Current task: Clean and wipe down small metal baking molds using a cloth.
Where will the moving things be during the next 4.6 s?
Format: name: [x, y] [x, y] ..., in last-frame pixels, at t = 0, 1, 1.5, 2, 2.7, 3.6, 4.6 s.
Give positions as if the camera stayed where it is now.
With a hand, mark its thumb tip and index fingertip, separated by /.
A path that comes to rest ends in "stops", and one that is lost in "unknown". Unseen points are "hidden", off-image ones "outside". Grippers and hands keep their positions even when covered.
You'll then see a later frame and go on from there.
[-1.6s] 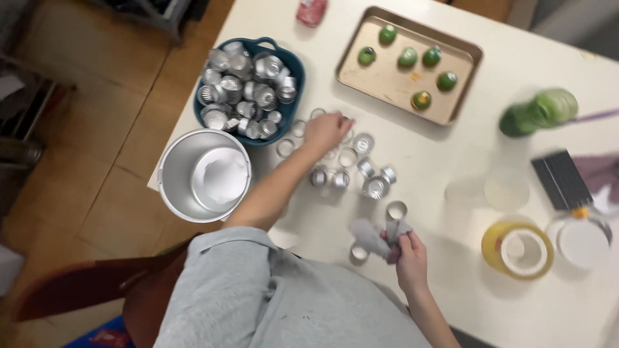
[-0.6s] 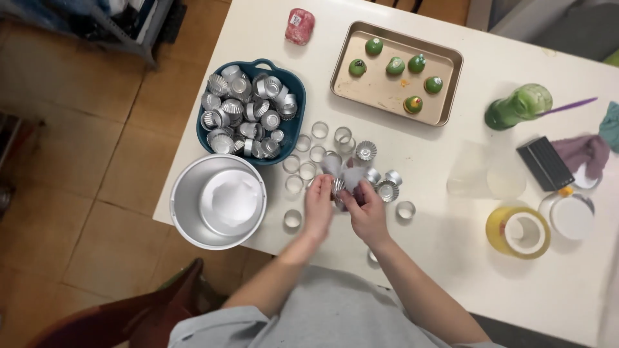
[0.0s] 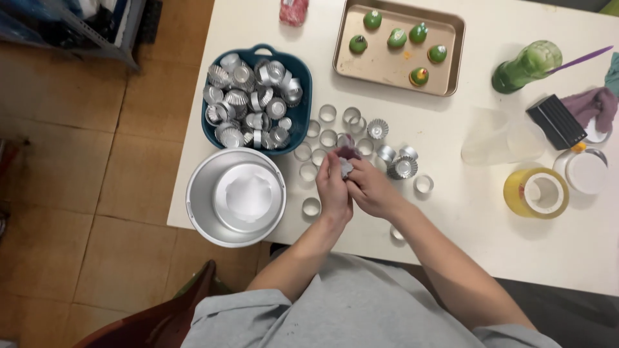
gray and purple cloth: [346, 158] [366, 178] [360, 175] [388, 233] [383, 220] [370, 176] [368, 183]
fluted metal tart mold: [342, 169] [359, 180] [354, 170] [381, 140] [387, 133] stops
fluted metal tart mold: hidden hidden hidden hidden hidden [349, 168] [362, 166]
left hand: [330, 155]/[343, 149] [359, 165]/[354, 156] [352, 167]/[362, 170] [377, 131]/[362, 135] [282, 134]/[275, 129] [359, 160]/[361, 155] [346, 155]/[367, 147]
right hand: [350, 179]/[346, 175] [363, 171]/[359, 169] [362, 179]/[355, 185] [399, 225]/[386, 224] [398, 214]/[388, 212] [368, 186]/[359, 173] [395, 174]/[378, 164]

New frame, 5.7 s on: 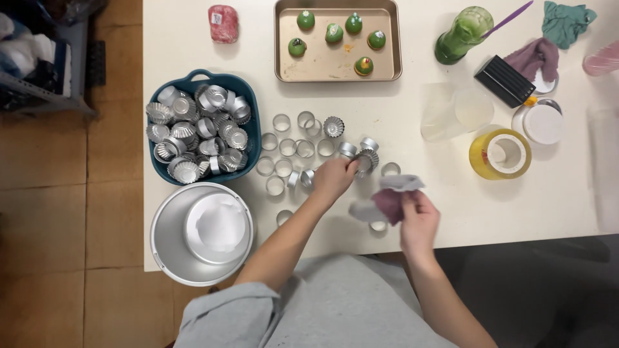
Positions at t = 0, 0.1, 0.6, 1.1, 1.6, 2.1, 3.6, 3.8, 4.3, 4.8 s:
gray and purple cloth: [389, 200] [404, 207] [400, 203] [352, 181] [318, 179] [340, 195] [366, 177] [382, 210] [416, 205] [406, 209]
fluted metal tart mold: hidden hidden hidden [296, 157] [313, 181] [329, 181] [360, 163] [366, 155] [369, 156] [370, 162]
left hand: [357, 163]/[351, 172] [364, 160]/[356, 170] [255, 138]/[250, 131] [288, 162]/[291, 149] [298, 162]/[312, 160] [306, 163]/[327, 157] [351, 166]/[363, 165] [359, 161]/[356, 159] [367, 169]/[364, 168] [239, 163]/[229, 160]
right hand: [407, 194]/[400, 194] [424, 198]/[417, 196] [417, 197]/[405, 189] [366, 166]/[356, 160] [314, 202]/[317, 195] [351, 171]/[340, 170] [372, 153]/[359, 149] [388, 184]/[376, 190] [429, 177]/[417, 186] [416, 176]/[403, 184]

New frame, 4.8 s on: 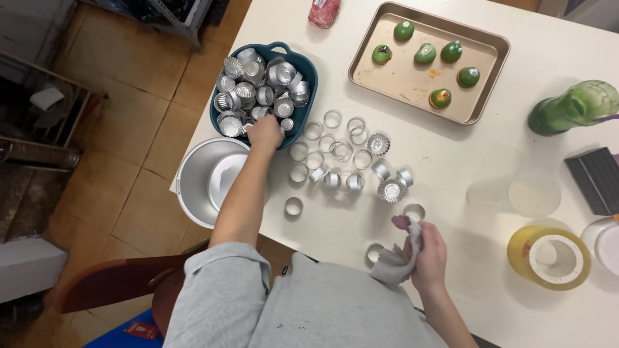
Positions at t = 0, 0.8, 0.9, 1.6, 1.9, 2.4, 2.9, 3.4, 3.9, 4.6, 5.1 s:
gray and purple cloth: [402, 251] [388, 194] [368, 178] [401, 215] [393, 203] [386, 200] [403, 205] [378, 194] [372, 217] [381, 236] [388, 239]
fluted metal tart mold: hidden [355, 158] [366, 185] [385, 207] [385, 191] [382, 185] [394, 192] [391, 193] stops
left hand: [278, 137]/[272, 131] [346, 167]/[346, 157] [370, 191]/[372, 180] [373, 198]/[390, 185] [374, 177]/[390, 181] [374, 170]/[390, 167] [379, 170]/[403, 174] [380, 187]/[375, 201] [273, 111]/[268, 118] [265, 133]/[266, 125] [336, 138]/[335, 132]
right hand: [428, 226]/[413, 227] [411, 188]/[405, 173] [396, 177]/[392, 163] [407, 216]/[412, 205] [384, 217]/[381, 200] [382, 198]/[380, 190] [413, 193]/[418, 184] [385, 190]/[381, 175] [373, 213]/[369, 211] [387, 234]/[384, 225] [394, 237]/[391, 230]

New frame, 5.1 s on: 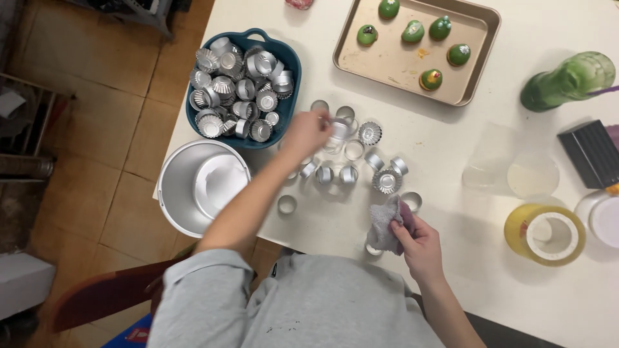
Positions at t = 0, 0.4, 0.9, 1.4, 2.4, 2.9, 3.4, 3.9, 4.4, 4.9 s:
gray and purple cloth: [389, 225] [412, 228] [415, 228] [407, 220] [373, 213] [293, 146] [318, 180] [340, 178] [332, 181] [370, 249]
fluted metal tart mold: [338, 130] [391, 176] [389, 177] [389, 177] [389, 177] [389, 177] [389, 177] [389, 177] [389, 177] hidden
fluted metal tart mold: hidden hidden hidden hidden [265, 103] [289, 120] [315, 139] [344, 159] [347, 171] [387, 177]
left hand: [328, 125]/[326, 119] [388, 168]/[387, 161] [301, 127]/[299, 112] [269, 115]/[266, 102] [269, 107]/[258, 92] [276, 133]/[307, 127] [296, 140]/[314, 142] [314, 153]/[318, 147] [338, 167]/[344, 171] [381, 173]/[373, 172]
right hand: [395, 223]/[391, 216] [421, 227]/[417, 222] [426, 226]/[425, 216] [413, 221]/[408, 216] [393, 172]/[396, 177] [295, 158]/[292, 148] [321, 169]/[318, 164] [341, 159]/[345, 150] [333, 177]/[341, 154] [390, 237]/[373, 224]

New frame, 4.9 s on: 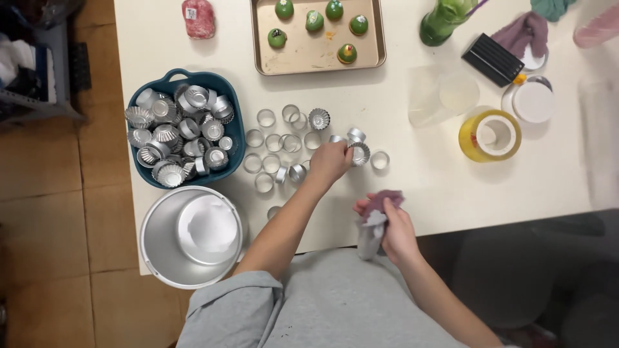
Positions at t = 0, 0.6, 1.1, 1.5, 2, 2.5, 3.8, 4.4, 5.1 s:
gray and purple cloth: [375, 218] [388, 216] [371, 204] [260, 159] [261, 158] [295, 163] [390, 207] [369, 215] [252, 162]
fluted metal tart mold: hidden hidden [219, 142] [266, 162] [269, 161] [295, 164] [359, 160] stops
fluted metal tart mold: hidden hidden hidden [219, 165] [219, 165] [219, 165] [219, 165] [226, 154] [250, 167]
left hand: [353, 150]/[346, 153] [215, 149]/[211, 140] [222, 149]/[213, 133] [235, 152]/[257, 142] [240, 151]/[261, 146] [280, 152]/[295, 145] [264, 141]/[261, 131] [218, 148]/[221, 149] [241, 156]/[254, 151]
right hand: [387, 199]/[367, 196] [398, 185]/[377, 195] [371, 175]/[359, 186] [261, 173]/[253, 160] [275, 180]/[262, 174] [297, 170]/[295, 152] [400, 178]/[388, 184] [377, 184]/[366, 188] [253, 176]/[247, 169]

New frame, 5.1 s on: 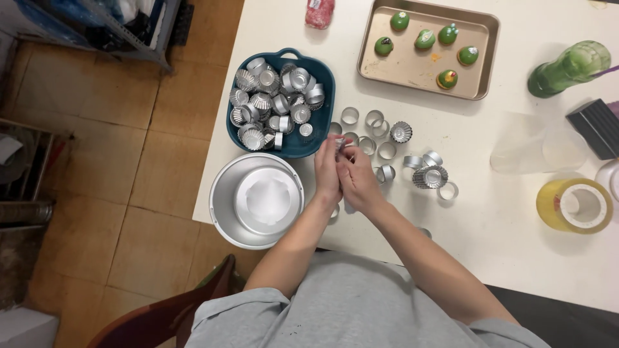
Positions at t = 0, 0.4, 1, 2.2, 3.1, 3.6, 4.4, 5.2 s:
gray and purple cloth: [342, 148] [362, 204] [385, 184] [465, 213] [424, 234] [419, 239] [414, 204] [380, 144]
fluted metal tart mold: [340, 153] [351, 151] [381, 159] [455, 176] stops
fluted metal tart mold: hidden hidden hidden hidden [317, 119] [324, 133] [312, 139] [312, 139]
fluted metal tart mold: hidden hidden hidden hidden hidden hidden [291, 111] [373, 157]
left hand: [330, 139]/[342, 138] [333, 136]/[353, 143] [377, 156]/[371, 157] [399, 152]/[395, 159] [317, 143]/[323, 138] [315, 147]/[319, 126] [304, 111]/[295, 101] [359, 142]/[377, 129]
right hand: [340, 162]/[334, 153] [337, 178]/[348, 166] [388, 153]/[389, 158] [476, 208]/[470, 204] [446, 220]/[432, 217] [438, 224]/[424, 218] [430, 184]/[413, 180] [377, 159]/[375, 155]

